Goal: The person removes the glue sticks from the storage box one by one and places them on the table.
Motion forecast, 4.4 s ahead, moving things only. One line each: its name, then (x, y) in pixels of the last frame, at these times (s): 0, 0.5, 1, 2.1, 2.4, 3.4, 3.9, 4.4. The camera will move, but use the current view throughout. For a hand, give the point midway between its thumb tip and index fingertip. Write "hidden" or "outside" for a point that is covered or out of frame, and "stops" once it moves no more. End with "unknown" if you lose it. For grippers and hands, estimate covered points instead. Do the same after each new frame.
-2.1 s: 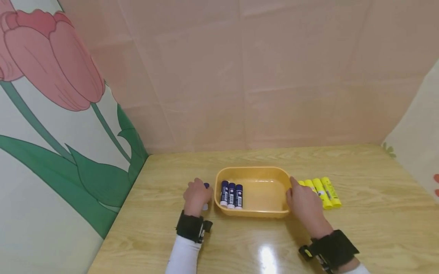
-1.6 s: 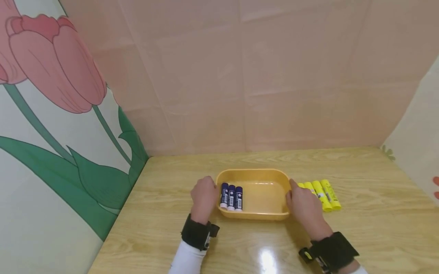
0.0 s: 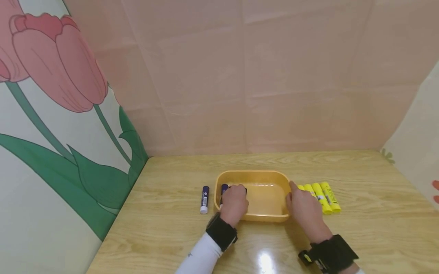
blue glue stick: (244, 198) hidden hidden (216, 191) (204, 191) (193, 198) stops
left hand: (254, 198) (259, 198) (260, 194) (230, 182) (219, 182) (208, 188) (205, 191) (203, 193)

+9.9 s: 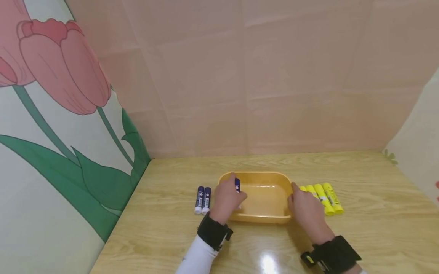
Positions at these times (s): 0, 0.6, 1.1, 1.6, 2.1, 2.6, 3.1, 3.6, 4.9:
blue glue stick: (237, 193) (215, 195) (199, 194) (189, 196) (188, 200) (190, 200) (192, 199) stops
left hand: (249, 184) (230, 187) (214, 186) (202, 187) (200, 190) (202, 191) (204, 190) (203, 190) (209, 189)

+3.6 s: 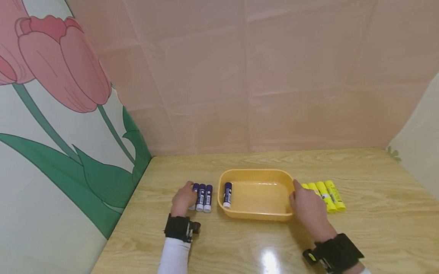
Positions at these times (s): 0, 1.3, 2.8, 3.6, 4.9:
blue glue stick: (228, 194) (228, 194) hidden (238, 192) (240, 188)
left hand: (205, 188) (210, 187) (245, 193) (249, 194) (254, 181)

